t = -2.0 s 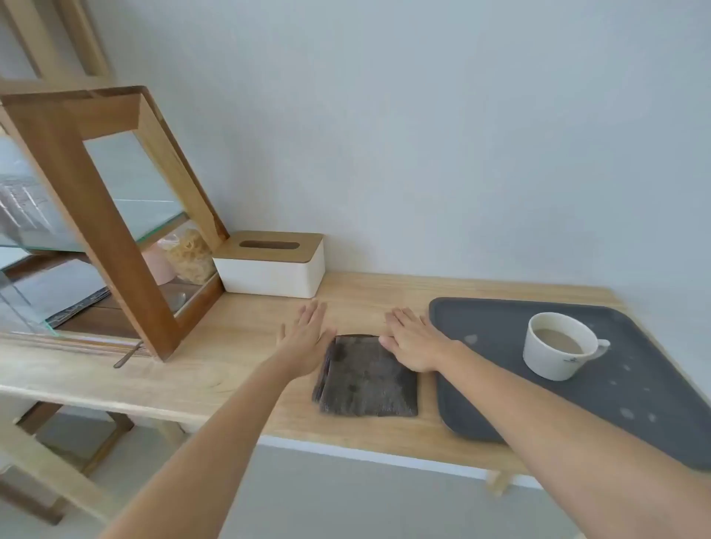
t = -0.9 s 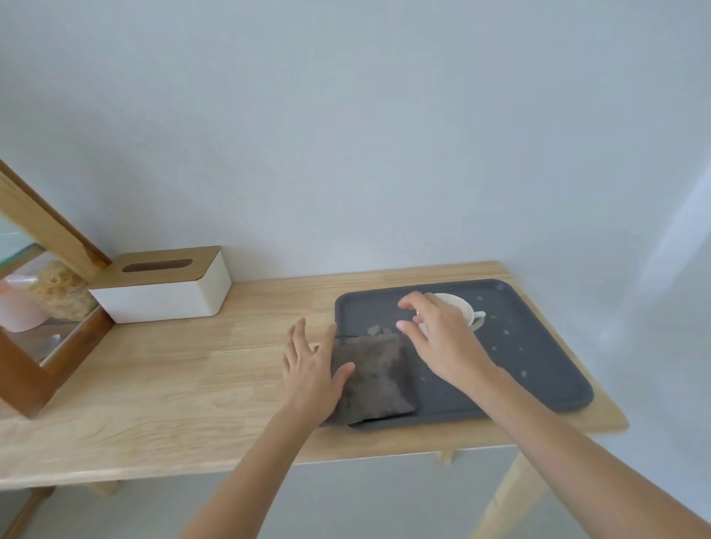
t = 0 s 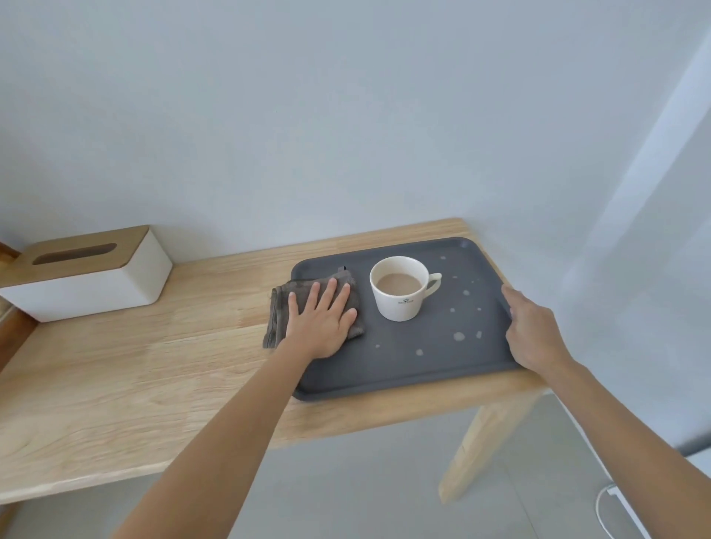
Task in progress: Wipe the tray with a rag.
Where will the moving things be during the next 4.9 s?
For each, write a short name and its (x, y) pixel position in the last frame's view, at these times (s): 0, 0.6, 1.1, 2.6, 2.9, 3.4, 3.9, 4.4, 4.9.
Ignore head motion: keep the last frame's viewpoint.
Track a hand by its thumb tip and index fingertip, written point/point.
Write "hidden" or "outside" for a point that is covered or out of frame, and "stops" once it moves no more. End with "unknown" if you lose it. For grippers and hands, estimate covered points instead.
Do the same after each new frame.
gray rag: (311, 311) (315, 324) (317, 322) (308, 373) (308, 373) (308, 373) (308, 373) (368, 347) (421, 329)
white cup of coffee: (400, 289) (400, 289) (400, 289) (400, 291) (383, 284) (311, 266) stops
left hand: (352, 308)/(346, 283) (353, 325)/(346, 296) (355, 321)/(346, 294) (409, 318)/(380, 276) (394, 308)/(367, 269) (318, 288)/(301, 255) (303, 294)/(279, 258) (301, 310)/(299, 288) (347, 335)/(319, 308)
right hand: (525, 319)/(505, 291) (527, 322)/(509, 288) (525, 318)/(508, 290) (419, 310)/(419, 263) (401, 304)/(393, 265) (325, 285)/(324, 249) (329, 309)/(349, 277) (394, 308)/(402, 288) (402, 327)/(410, 291)

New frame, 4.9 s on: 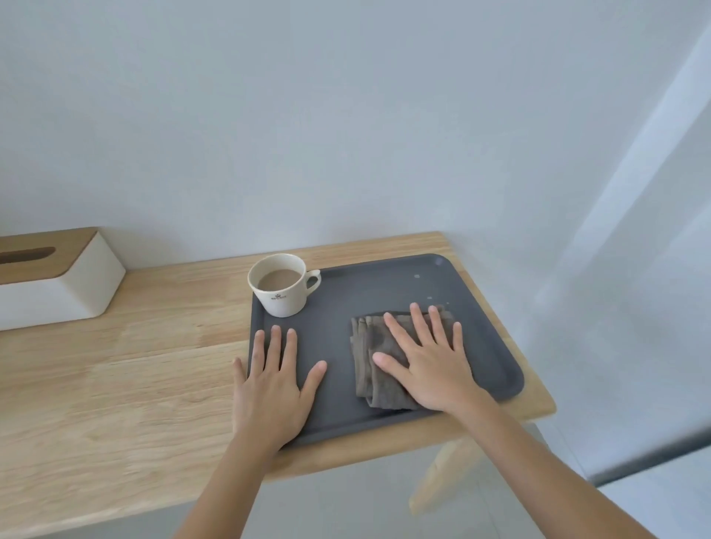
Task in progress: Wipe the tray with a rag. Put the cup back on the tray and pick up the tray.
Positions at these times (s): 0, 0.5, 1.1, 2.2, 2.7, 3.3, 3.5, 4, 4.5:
gray rag: (398, 358) (407, 285) (415, 292) (388, 358) (196, 371) (162, 432) (164, 431) (149, 430) (149, 430)
white cup of coffee: (280, 284) (280, 284) (280, 284) (280, 284) (280, 284) (280, 284) (280, 284) (280, 286) (340, 302)
left hand: (318, 361)/(288, 328) (323, 365)/(299, 327) (316, 363)/(297, 328) (314, 353)/(293, 323) (170, 379)/(116, 349) (120, 427)/(134, 375) (124, 408)/(123, 352) (272, 306)/(258, 278) (334, 320)/(317, 292)
right hand: (378, 352)/(388, 312) (385, 278)/(405, 255) (386, 307)/(397, 276) (401, 322)/(405, 314) (218, 328)/(228, 286) (212, 403)/(213, 370) (231, 366)/(230, 341) (297, 298)/(302, 270) (358, 319)/(360, 288)

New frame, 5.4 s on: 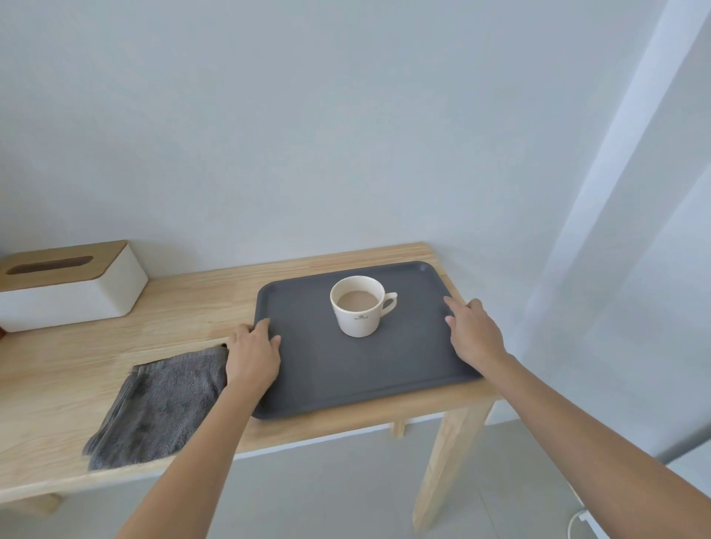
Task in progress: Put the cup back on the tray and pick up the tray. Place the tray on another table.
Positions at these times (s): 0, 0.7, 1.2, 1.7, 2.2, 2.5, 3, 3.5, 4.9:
dark gray tray: (361, 337) (448, 352) outside outside outside outside outside outside outside
left hand: (276, 336)/(263, 322) (371, 303)/(365, 289) (648, 345)/(640, 334) outside outside outside outside outside outside
right hand: (452, 314)/(448, 297) (594, 354)/(591, 333) outside outside outside outside outside outside outside

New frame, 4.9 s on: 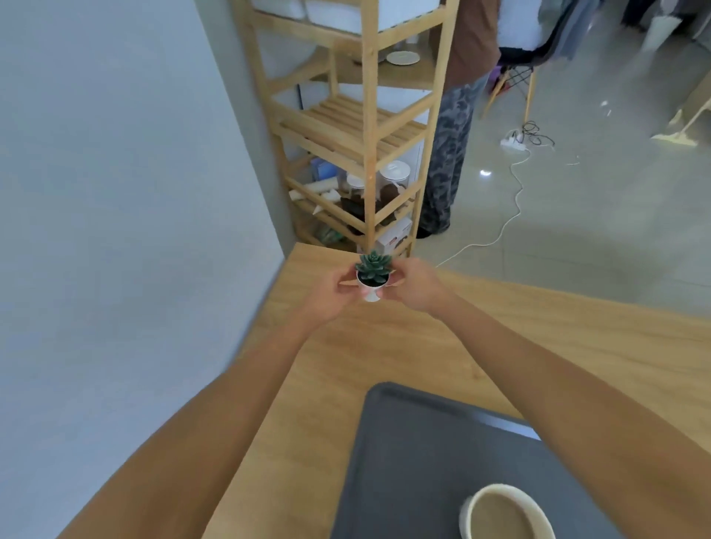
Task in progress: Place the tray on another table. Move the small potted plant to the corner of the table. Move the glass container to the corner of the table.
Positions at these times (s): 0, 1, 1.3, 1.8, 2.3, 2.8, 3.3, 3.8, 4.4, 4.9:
small potted plant: (373, 276) (302, 245) stops
glass container: outside outside outside outside outside outside (419, 328) (300, 294) (298, 292) (298, 301)
left hand: (371, 288)/(371, 272) (366, 283)/(336, 267) (569, 332)/(545, 283) outside/(710, 471) outside outside (416, 331)/(408, 294) (293, 294)/(283, 270) (288, 300)/(266, 278) (344, 403)/(325, 367)
right hand: (377, 294)/(376, 274) (435, 279)/(434, 258) (661, 385)/(648, 351) outside outside outside (429, 339)/(435, 299) (309, 299)/(308, 272) (318, 304)/(323, 266) (555, 388)/(544, 349)

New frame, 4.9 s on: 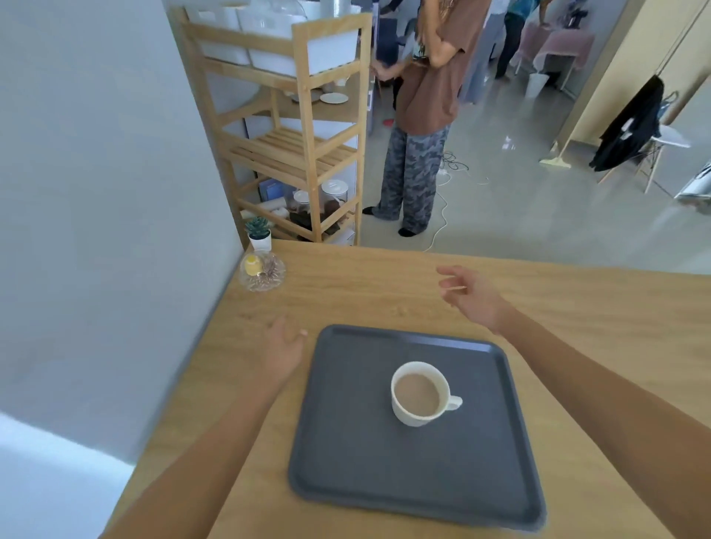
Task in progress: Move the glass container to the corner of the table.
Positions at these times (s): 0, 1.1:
left hand: (304, 331)/(287, 311) outside/(296, 498)
right hand: (445, 294)/(437, 272) outside/(551, 519)

